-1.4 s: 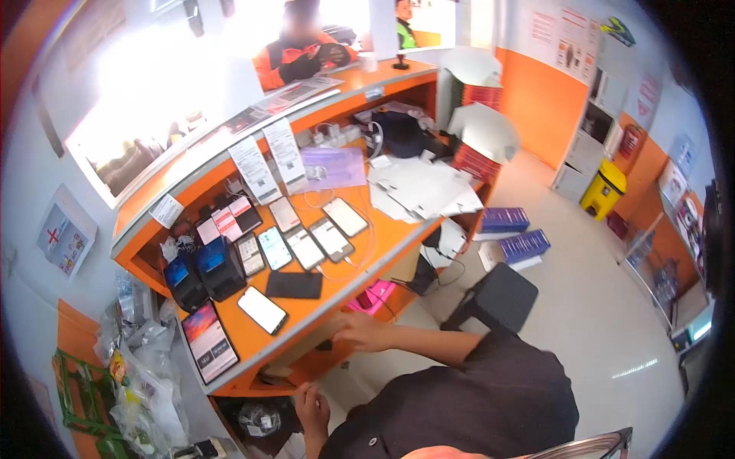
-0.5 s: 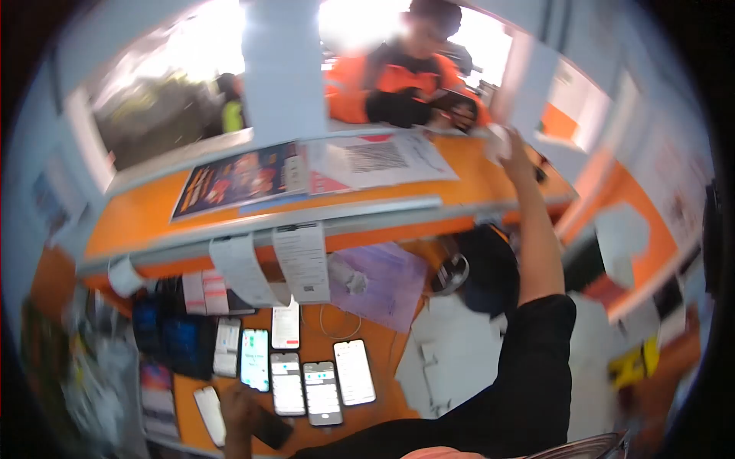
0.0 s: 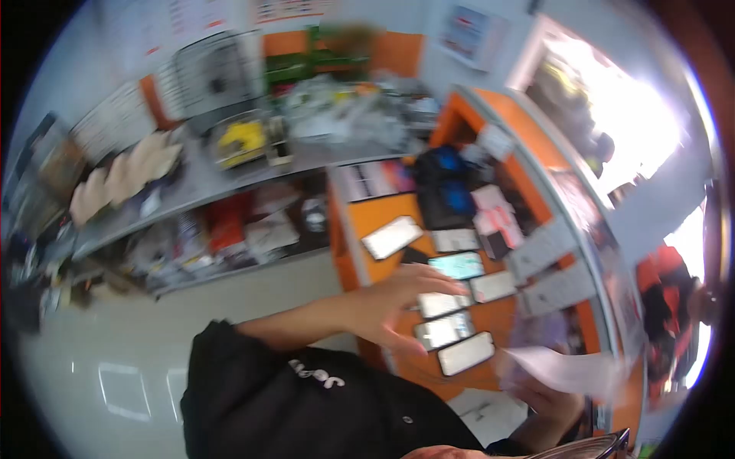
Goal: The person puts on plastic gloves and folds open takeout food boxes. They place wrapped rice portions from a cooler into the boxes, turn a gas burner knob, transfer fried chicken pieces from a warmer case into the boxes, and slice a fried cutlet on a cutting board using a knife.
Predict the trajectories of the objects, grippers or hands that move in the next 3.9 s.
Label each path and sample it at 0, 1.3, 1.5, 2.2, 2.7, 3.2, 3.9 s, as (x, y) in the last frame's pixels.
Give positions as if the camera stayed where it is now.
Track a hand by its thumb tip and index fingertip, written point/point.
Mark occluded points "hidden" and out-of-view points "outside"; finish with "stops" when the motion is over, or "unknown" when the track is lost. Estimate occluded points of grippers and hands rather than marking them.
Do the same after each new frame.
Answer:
long white order receipt: (565, 371) (28, 198) (25, 178) (23, 176) stops
left hand: (424, 348)/(455, 291) (38, 213)/(37, 210) (33, 190)/(30, 185) (35, 186)/(35, 179) (35, 185)/(34, 178) (37, 227)/(37, 221) unknown

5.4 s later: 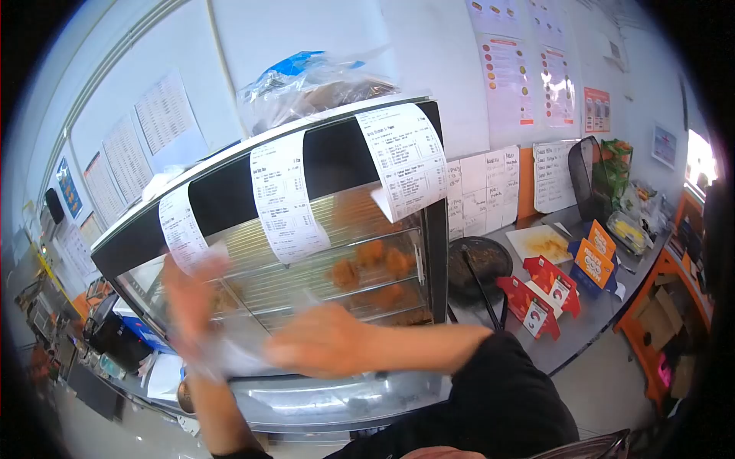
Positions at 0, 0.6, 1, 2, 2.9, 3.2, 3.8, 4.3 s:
left hand: (220, 272)/(209, 249) (344, 379)/(332, 360) (365, 374)/(364, 368) (390, 391)/(384, 380) (380, 382)/(377, 381) (408, 383)/(407, 377) (400, 401)/(397, 400) (428, 400)/(436, 391)
right hand: (280, 363)/(268, 352) (375, 337)/(374, 334) (398, 323)/(395, 326) (421, 328)/(418, 327) (427, 360)/(422, 345) (418, 383)/(409, 373) (421, 382)/(423, 376) (409, 398)/(405, 386)

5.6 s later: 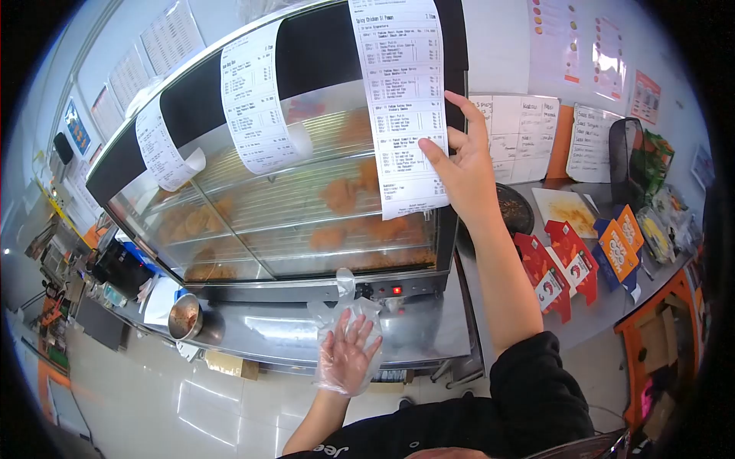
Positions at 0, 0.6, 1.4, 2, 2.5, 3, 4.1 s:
long white order receipt: (404, 103) (402, 72) (402, 72) (402, 72) hidden hidden hidden
white and red takeout box: hidden hidden hidden hidden hidden (244, 347) (250, 329)
left hand: (327, 331)/(348, 309) (358, 319)/(346, 291) (258, 334)/(294, 307) (243, 376)/(269, 333) outside/(309, 443) outside/(298, 456) (258, 335)/(266, 336)
right hand: (423, 142)/(448, 97) (364, 364)/(360, 359) (350, 357)/(342, 312) (318, 426)/(312, 425) outside (275, 366)/(271, 363) (259, 321)/(250, 319)

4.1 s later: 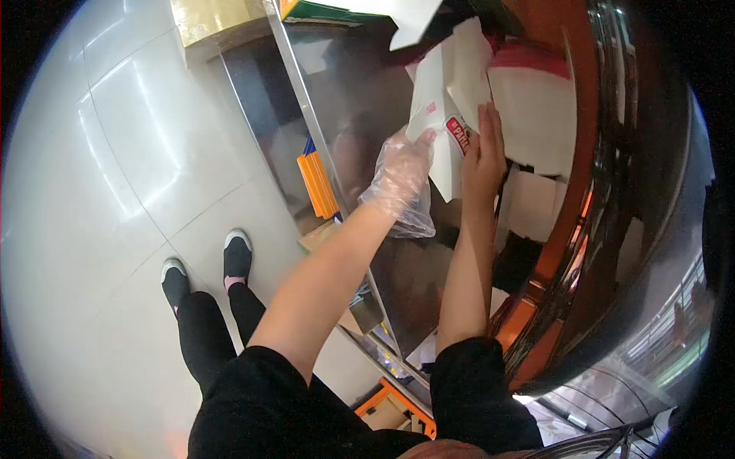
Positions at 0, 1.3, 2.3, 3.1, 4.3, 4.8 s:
white and red takeout box: (451, 106) (305, 372) (353, 367) (371, 367) outside outside
orange and blue takeout box: hidden (522, 201) (378, 245) (355, 409) (490, 399) (490, 399)
left hand: (435, 133)/(417, 139) (269, 363)/(283, 346) (347, 326)/(343, 313) (305, 330)/(302, 306) (450, 455)/(452, 450) (447, 445)/(443, 439)
right hand: (473, 128)/(479, 102) (522, 244)/(521, 237) (382, 321)/(384, 309) outside (477, 423)/(486, 420) (473, 420)/(476, 422)

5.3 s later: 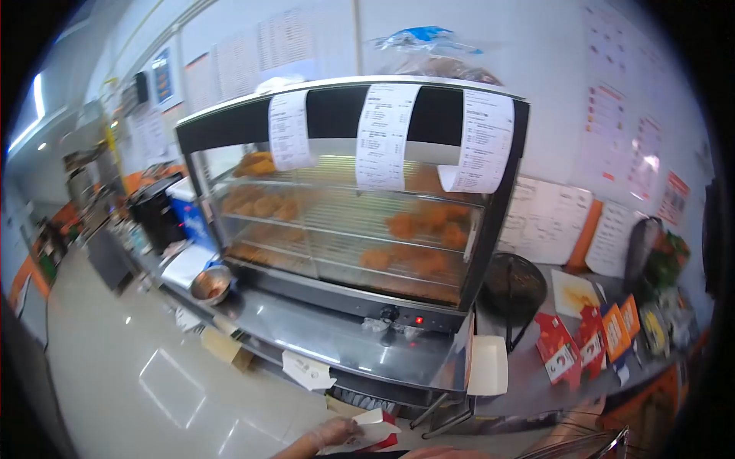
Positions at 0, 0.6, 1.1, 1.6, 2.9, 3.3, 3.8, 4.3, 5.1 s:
white and red takeout box: (372, 431) (318, 432) (305, 433) (301, 433) (310, 428) (304, 426) (300, 422) (297, 417) (322, 419)
left hand: (354, 433)/(362, 433) (300, 433)/(309, 430) (291, 437)/(298, 433) (291, 433)/(294, 434) (296, 429)/(299, 426) (289, 420)/(294, 423) (289, 418)/(293, 421) (284, 414)/(290, 417) (307, 420)/(314, 419)
right hand: (595, 383)/(600, 385) (395, 136)/(432, 110) (402, 142)/(424, 117) (402, 140)/(424, 116) (400, 125)/(424, 110) (401, 127)/(424, 113) (399, 123)/(425, 111) (196, 380)/(131, 278) (396, 164)/(424, 124)

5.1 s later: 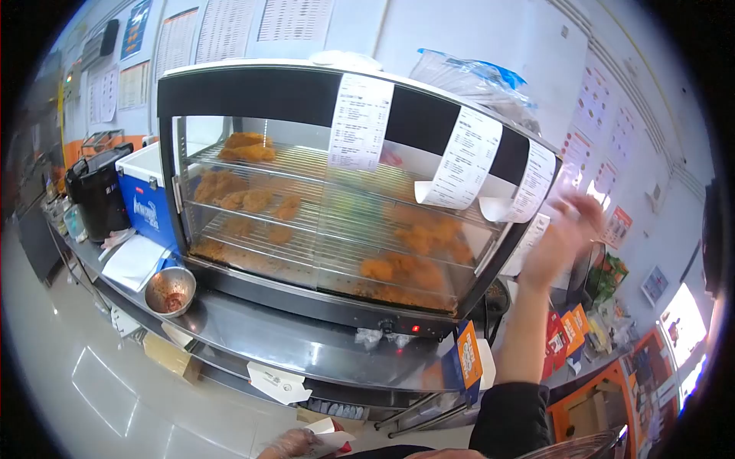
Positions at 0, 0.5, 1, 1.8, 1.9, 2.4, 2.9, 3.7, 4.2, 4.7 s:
long white order receipt: (466, 158) (469, 179) (590, 374) (563, 378) (563, 375) (565, 373) (560, 367) (560, 368) (560, 368) hidden
white and red takeout box: (330, 438) (329, 446) (389, 454) (500, 444) (508, 439) (507, 437) (498, 442) (525, 436) outside outside
red takeout box with wrapped rice: (571, 333) (571, 333) (571, 333) (571, 333) (571, 333) (571, 333) (570, 337) (549, 338) stops
left hand: (314, 443)/(319, 440) (315, 454)/(320, 446) (376, 457)/(381, 455) (494, 444)/(496, 445) (503, 440)/(504, 441) (503, 440)/(505, 440) (493, 446)/(496, 447) (520, 436)/(524, 434) outside outside
right hand: (565, 223)/(588, 202) (484, 181)/(478, 174) (600, 360)/(605, 356) (556, 391)/(557, 383) (557, 390)/(556, 382) (556, 381)/(560, 369) (549, 372)/(552, 362) (532, 436)/(518, 425) (522, 411)/(516, 410) (399, 152)/(403, 128)

